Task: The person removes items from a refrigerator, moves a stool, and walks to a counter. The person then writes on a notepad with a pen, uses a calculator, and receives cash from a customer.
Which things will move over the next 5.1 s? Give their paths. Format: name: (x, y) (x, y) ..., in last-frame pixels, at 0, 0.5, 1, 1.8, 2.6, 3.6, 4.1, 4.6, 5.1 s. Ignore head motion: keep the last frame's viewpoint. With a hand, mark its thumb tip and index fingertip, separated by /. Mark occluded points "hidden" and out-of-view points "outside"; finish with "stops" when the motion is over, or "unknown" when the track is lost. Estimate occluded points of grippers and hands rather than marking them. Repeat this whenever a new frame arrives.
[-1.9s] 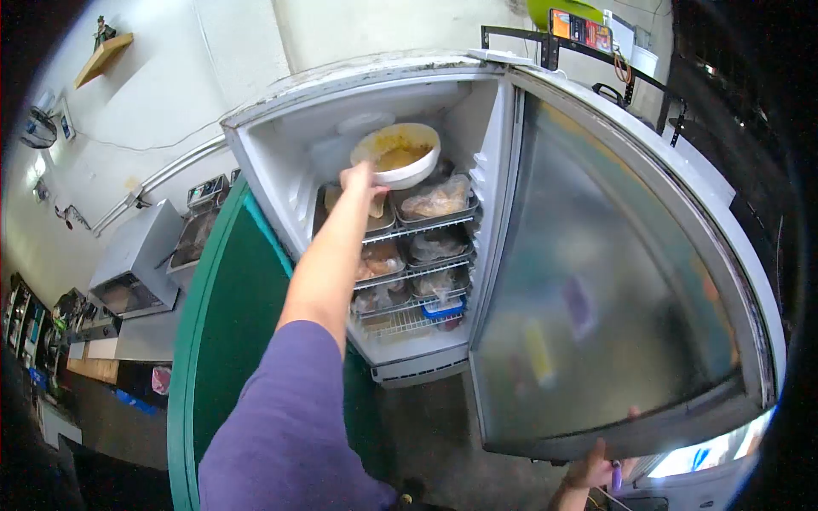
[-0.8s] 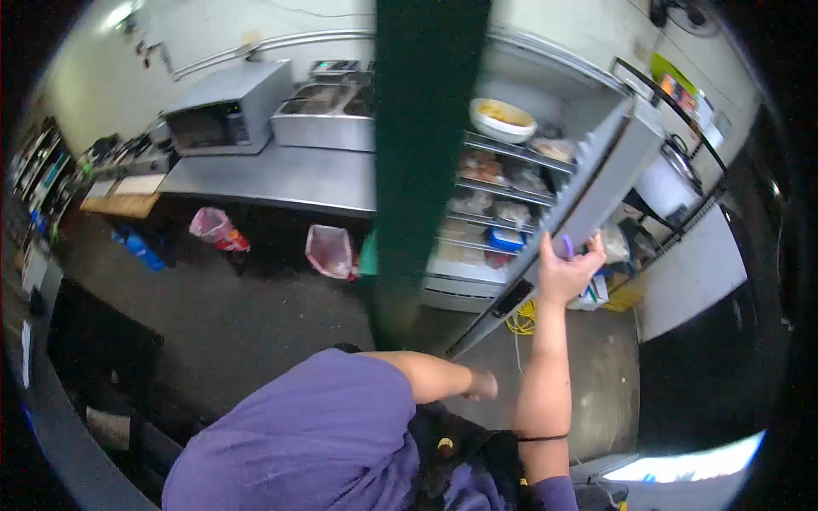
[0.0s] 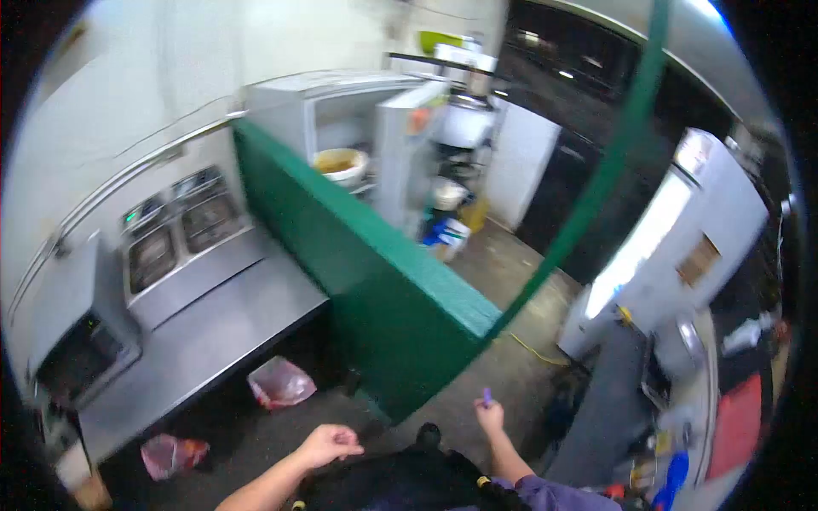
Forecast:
purple pen: (487, 399) (465, 473) outside outside hidden hidden hidden hidden hidden
left hand: (363, 451)/(351, 451) (422, 435)/(415, 424) (451, 457)/(453, 447) outside unknown
right hand: (477, 402)/(477, 401) (460, 480)/(462, 481) outside outside unknown

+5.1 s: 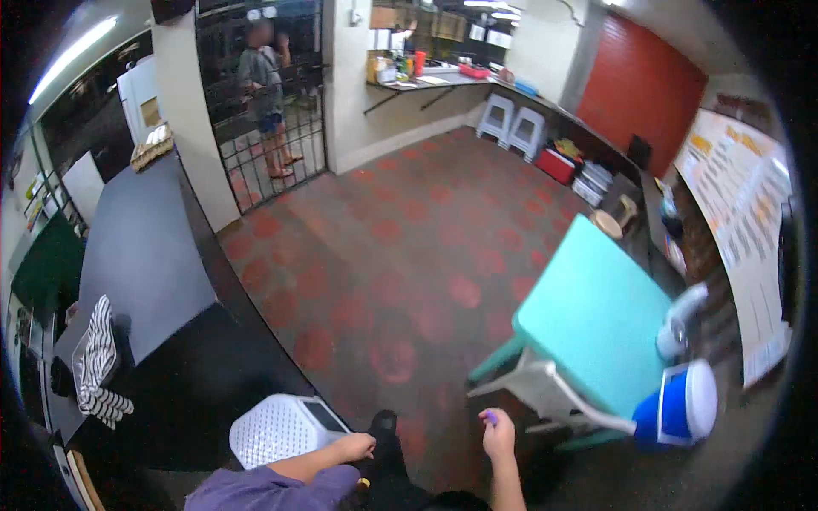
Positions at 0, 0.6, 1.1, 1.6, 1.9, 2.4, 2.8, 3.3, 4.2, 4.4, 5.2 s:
purple pen: (491, 419) (489, 284) (478, 180) (484, 142) (486, 128) (489, 112) (461, 86) (452, 78) (446, 80) (441, 68) (431, 75)
left hand: (372, 458)/(367, 451) (359, 309)/(354, 307) (412, 206)/(411, 212) (385, 154)/(384, 154) (433, 134)/(429, 140) (433, 103)/(433, 107) (434, 79)/(433, 79) (426, 80)/(423, 81) (438, 78)/(436, 75) stops
right hand: (486, 421)/(480, 416) (485, 290)/(483, 283) (480, 180)/(477, 181) (495, 186)/(494, 189) (500, 174)/(499, 177) (485, 113)/(483, 114) (457, 86)/(455, 86) (448, 79)/(446, 78) (447, 79)/(445, 80) (438, 68)/(438, 70) (428, 76)/(431, 76)

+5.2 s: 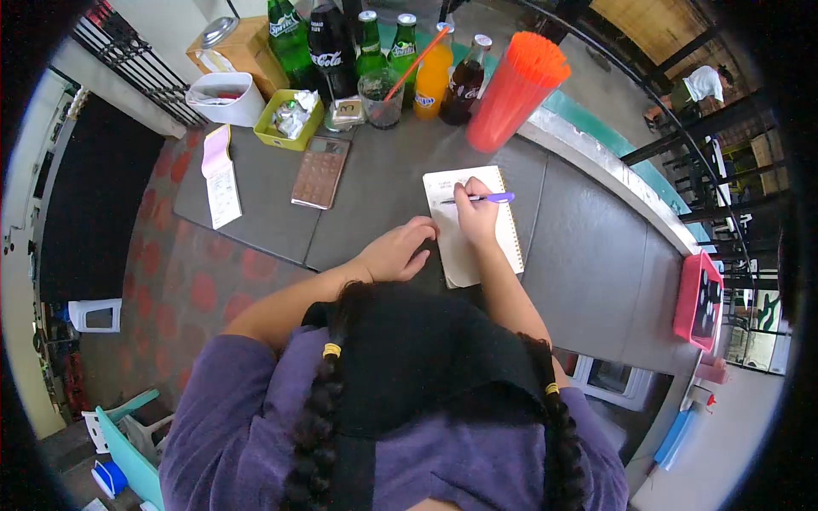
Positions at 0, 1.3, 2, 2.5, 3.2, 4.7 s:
purple pen: (483, 198) (488, 198) (497, 193) (504, 217) (507, 207) (502, 209)
left hand: (424, 256)/(431, 238) (425, 258)/(432, 240) (424, 259)/(432, 242) (404, 235)/(395, 227) (303, 187)/(299, 175) (294, 186)/(298, 191)
right hand: (455, 187)/(466, 201) (462, 185)/(472, 201) (473, 177)/(477, 193) (491, 189)/(477, 194) (487, 186)/(490, 204) (484, 188)/(490, 207)

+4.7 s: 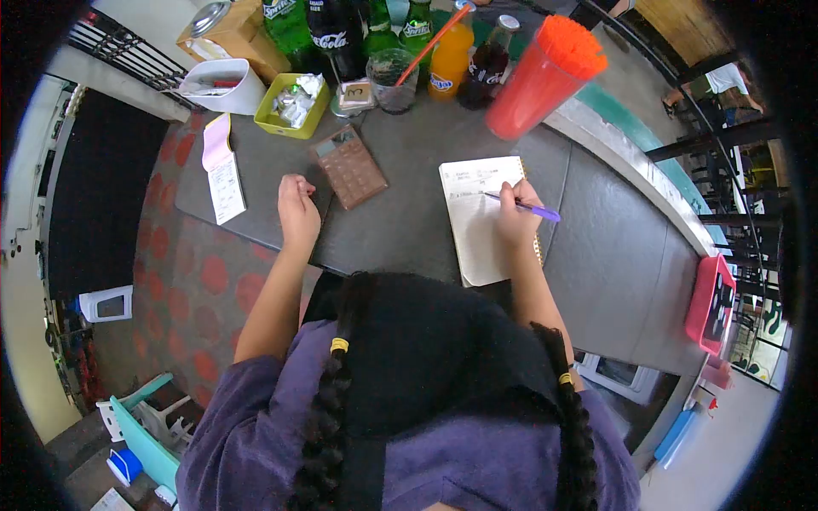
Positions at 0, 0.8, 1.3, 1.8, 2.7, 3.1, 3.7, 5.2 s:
purple pen: (524, 206) (522, 210) (520, 201) (509, 195) (510, 195) (512, 194) (514, 196) (545, 195)
left hand: (299, 180)/(304, 185) (319, 185)/(310, 190) (317, 185)/(311, 188) (315, 185)/(311, 187) (309, 181)/(312, 184) (306, 178)/(315, 187) (306, 178)/(313, 189) (312, 186)/(308, 171)
right hand: (506, 183)/(511, 203) (498, 185)/(507, 187) (489, 178)/(501, 200) (477, 183)/(491, 199) (483, 184)/(494, 199) (484, 183)/(494, 199) (486, 184)/(497, 199) (529, 171)/(534, 188)

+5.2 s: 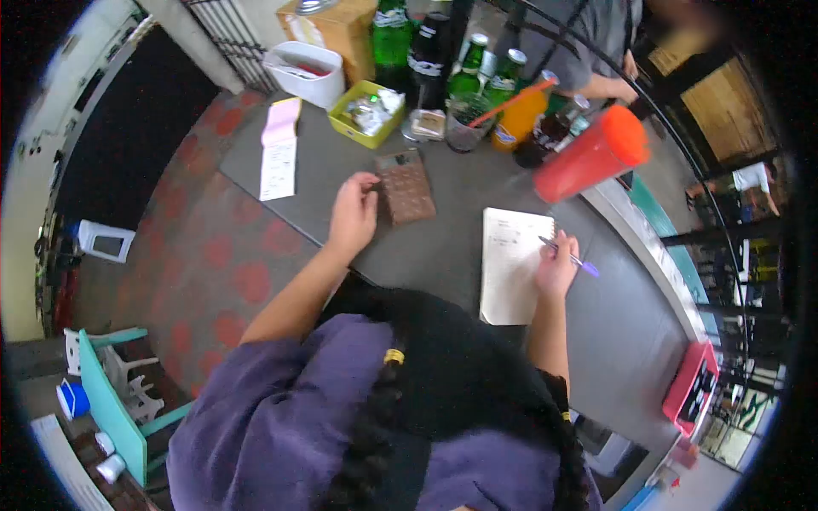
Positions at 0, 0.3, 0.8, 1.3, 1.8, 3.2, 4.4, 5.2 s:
left hand: (371, 193)/(372, 178) (386, 198)/(380, 172) (383, 201)/(383, 172) (386, 194)/(390, 167) (388, 222)/(397, 201) (404, 210)/(416, 195) (383, 216)/(370, 216) (381, 215)/(369, 214)
right hand: (561, 233)/(562, 249) (560, 233)/(562, 247) (560, 233)/(560, 246) (557, 232)/(557, 246) (555, 233)/(557, 247) (554, 234)/(555, 245) (536, 235)/(542, 249) (534, 236)/(542, 249)

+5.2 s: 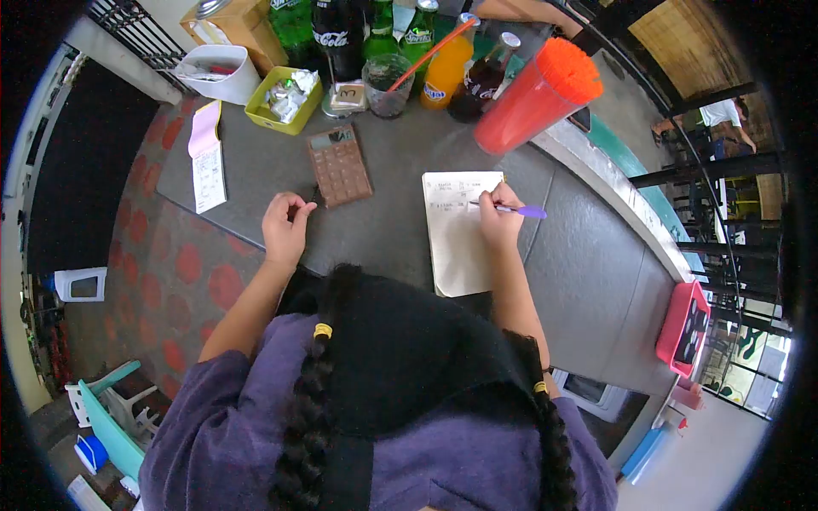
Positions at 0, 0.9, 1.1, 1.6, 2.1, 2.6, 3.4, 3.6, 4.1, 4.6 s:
purple pen: (511, 210) (515, 215) (511, 218) (508, 218) (510, 217) (510, 216) (515, 238) (487, 252) stops
left hand: (311, 203)/(298, 205) (310, 202)/(299, 205) (308, 202)/(298, 205) (306, 201)/(298, 202) (302, 201)/(299, 201) (299, 197)/(302, 202) (292, 192)/(284, 172) (304, 178)/(297, 154) (319, 166)/(311, 142) (318, 169)/(316, 141)
right hand: (483, 195)/(493, 208) (485, 198)/(493, 213) (483, 200)/(491, 214) (485, 200)/(493, 215) (485, 198)/(495, 214) (485, 200)/(495, 214) (499, 204)/(498, 202) (487, 217)/(482, 209) stops

